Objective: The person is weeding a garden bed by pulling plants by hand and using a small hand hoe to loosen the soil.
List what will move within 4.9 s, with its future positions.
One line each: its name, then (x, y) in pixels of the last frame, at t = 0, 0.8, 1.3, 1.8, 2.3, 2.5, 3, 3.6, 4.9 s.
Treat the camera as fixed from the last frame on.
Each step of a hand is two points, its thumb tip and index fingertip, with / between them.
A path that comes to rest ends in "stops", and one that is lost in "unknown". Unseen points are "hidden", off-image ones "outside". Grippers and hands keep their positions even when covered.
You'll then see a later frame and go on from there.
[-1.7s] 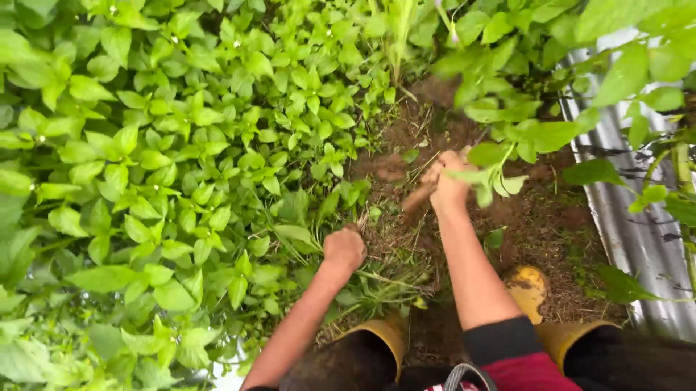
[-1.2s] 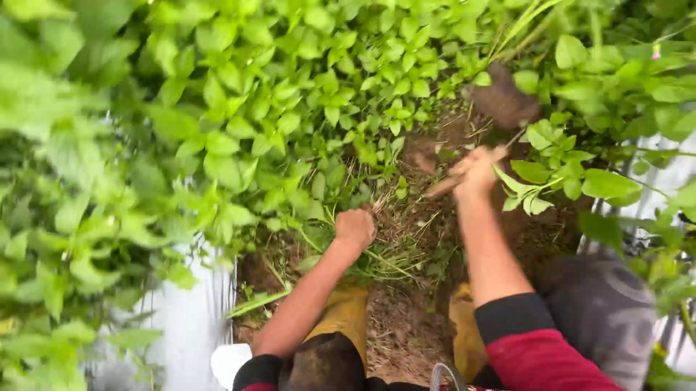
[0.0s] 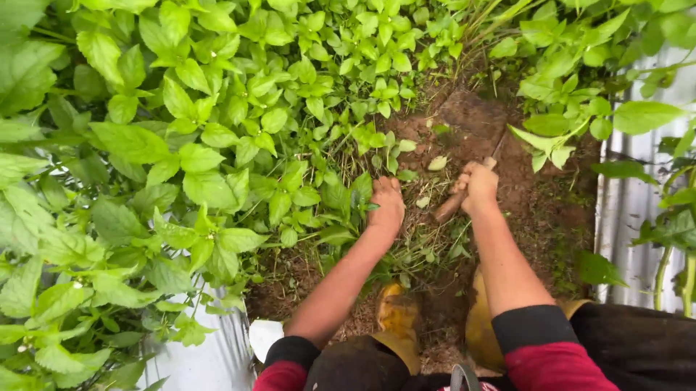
small hand hoe with wooden handle: (481, 156) (424, 228) (490, 228) (476, 241) (478, 228) (493, 226) (427, 226) (388, 259) (429, 213)
bunch of leafy weeds and grass: (357, 215) (336, 271) (338, 356) stops
left hand: (401, 205)/(393, 194) (380, 244)/(375, 246) (358, 258)/(354, 258) (453, 242)/(452, 208) (404, 246)/(405, 234) (384, 261)/(382, 247) (378, 270)/(370, 257) (368, 249)/(360, 248) (354, 260)/(349, 256)
right hand: (470, 166)/(466, 167) (417, 237)/(411, 241) (478, 237)/(475, 242) (459, 249)/(454, 251) (483, 231)/(461, 234) (477, 235)/(462, 229) (432, 229)/(414, 243) (379, 263)/(371, 273) (424, 220)/(413, 227)

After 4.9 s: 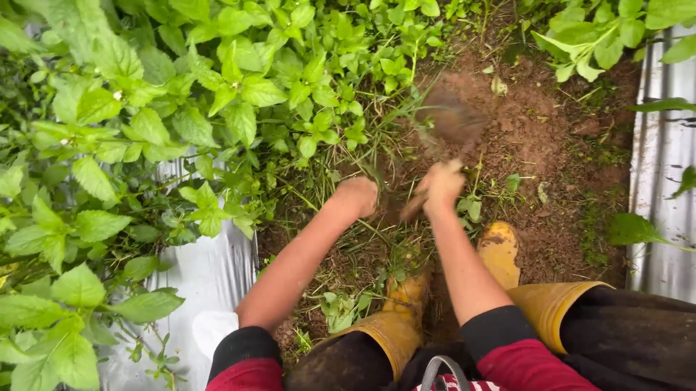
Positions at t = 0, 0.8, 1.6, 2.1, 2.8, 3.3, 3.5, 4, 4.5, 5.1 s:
small hand hoe with wooden handle: (450, 156) (433, 160) (470, 161) (497, 173) (544, 173) (467, 221) (483, 210) (475, 205) (500, 213) (432, 244)
left hand: (370, 206)/(365, 203) (391, 163)/(391, 147) (371, 185)/(376, 174) (399, 194)/(408, 188) (413, 207)/(426, 203) (439, 210)/(483, 204) (439, 218)/(457, 211) (407, 220)/(397, 221) (405, 216)/(400, 218) (393, 214)/(397, 217)
right hand: (445, 164)/(432, 171) (417, 170)/(419, 174) (452, 164)/(446, 171) (477, 179)/(463, 183) (528, 172)/(521, 175) (447, 220)/(445, 225) (464, 213)/(463, 221) (456, 207)/(451, 216) (480, 213)/(471, 225) (418, 250)/(412, 254)

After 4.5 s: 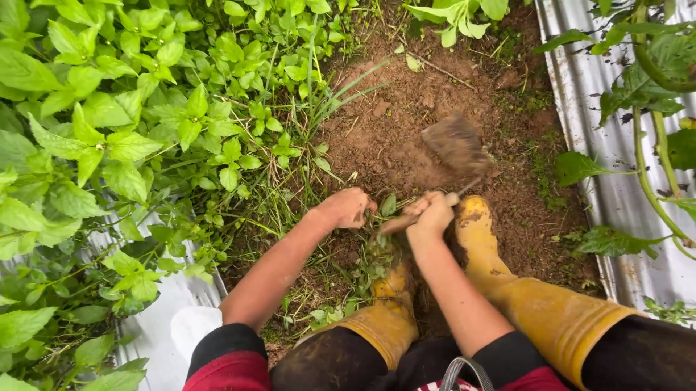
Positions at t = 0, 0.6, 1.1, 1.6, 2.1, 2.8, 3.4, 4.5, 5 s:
small hand hoe with wooden handle: (450, 187) (397, 236) (371, 227) (350, 233) (363, 170) (341, 190) (349, 133) (337, 86) (306, 112)
left hand: (359, 217)/(356, 221) (349, 218)/(355, 220) (318, 259)/(317, 258) (316, 244)/(314, 237) (306, 231)/(303, 209) (306, 247)/(304, 242) (315, 229)/(312, 223) (302, 136)/(311, 106) (281, 139)/(278, 121)
right hand: (433, 192)/(426, 207) (385, 246)/(380, 252) (364, 239)/(361, 247) (342, 244)/(337, 252) (368, 171)/(350, 183) (336, 187)/(336, 195) (349, 129)/(345, 133) (328, 90)/(333, 95) (311, 111)/(311, 117)

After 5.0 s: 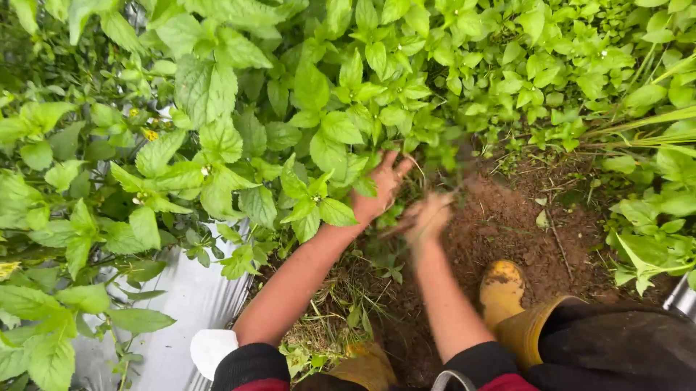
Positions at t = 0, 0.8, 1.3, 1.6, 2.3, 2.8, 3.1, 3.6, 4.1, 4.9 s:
small hand hoe with wooden handle: (446, 193) (486, 178) (435, 208) (495, 205) (405, 240) (409, 228) (495, 178) (392, 217) (441, 182) (373, 223)
left hand: (394, 179)/(404, 164) (398, 215)/(384, 187) (385, 210)/(381, 204) (373, 216)/(374, 211) (356, 231)/(353, 234) (346, 226)/(348, 222) (329, 226)/(331, 222) (337, 217)/(335, 215) (339, 217)/(337, 195) (341, 230)/(341, 223)
right hand: (449, 195)/(447, 202) (475, 179)/(469, 182) (425, 209)/(425, 215) (478, 203)/(478, 206) (398, 239)/(402, 245) (390, 227)/(393, 228) (485, 182)/(478, 185) (386, 207)/(385, 216) (431, 196)/(415, 197) (361, 229)/(361, 233)

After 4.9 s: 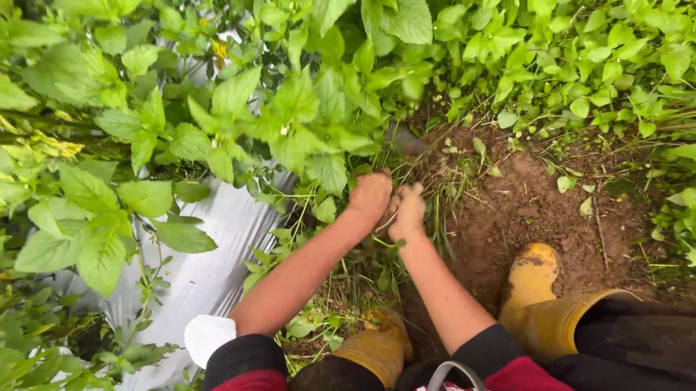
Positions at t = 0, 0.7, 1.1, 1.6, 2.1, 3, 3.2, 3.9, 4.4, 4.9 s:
small hand hoe with wooden handle: (413, 185) (417, 189) (405, 229) (517, 179) (468, 165) (456, 205) (428, 216) (396, 214) (386, 205) (482, 139)
clump of long-stemmed green weeds: hidden hidden hidden hidden hidden hidden hidden hidden (339, 166) (314, 207)
left hand: (377, 190)/(378, 183) (354, 215)/(352, 214) (377, 187)/(369, 189) (381, 208)/(374, 190) (341, 216)/(346, 212) (352, 219)/(354, 212) (345, 221)/(351, 209) (346, 217)/(338, 218) (359, 173)/(359, 180) (347, 176)/(338, 170)
right hand: (399, 190)/(399, 194) (404, 193)/(407, 200) (403, 226)/(407, 231) (498, 179)/(488, 185) (462, 172)/(442, 178) (441, 210)/(443, 216) (428, 220)/(422, 223) (384, 224)/(381, 226) (389, 199)/(380, 204) (458, 143)/(452, 153)

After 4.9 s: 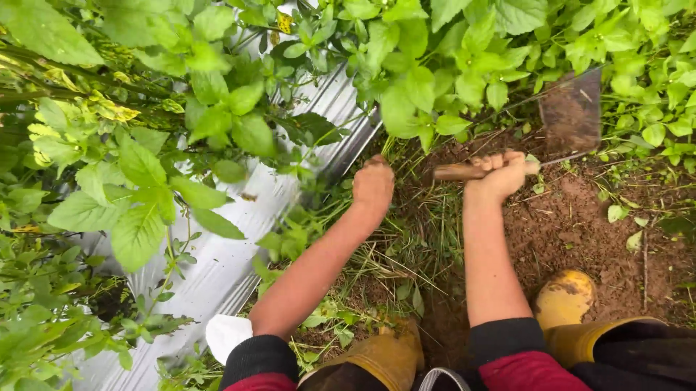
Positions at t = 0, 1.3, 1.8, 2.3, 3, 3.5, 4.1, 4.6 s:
small hand hoe with wooden handle: (535, 154) (431, 201) (413, 206) (415, 210) (432, 194) (423, 203) stops
clump of long-stemmed green weeds: (343, 201) (352, 204) (350, 207) (347, 211) (343, 214) (336, 241) (324, 267) (324, 267)
left hand: (380, 173)/(372, 166) (381, 206)/(377, 199) (376, 207)/(374, 203) (370, 213)/(371, 215) (370, 211)/(369, 212) (374, 231)/(375, 233) (363, 182)/(364, 162) (353, 181)/(351, 170)
right hand: (506, 155)/(499, 164) (415, 203)/(417, 210) (399, 211)/(398, 215) (405, 216)/(404, 219) (421, 197)/(423, 203) (411, 209)/(412, 215) stops

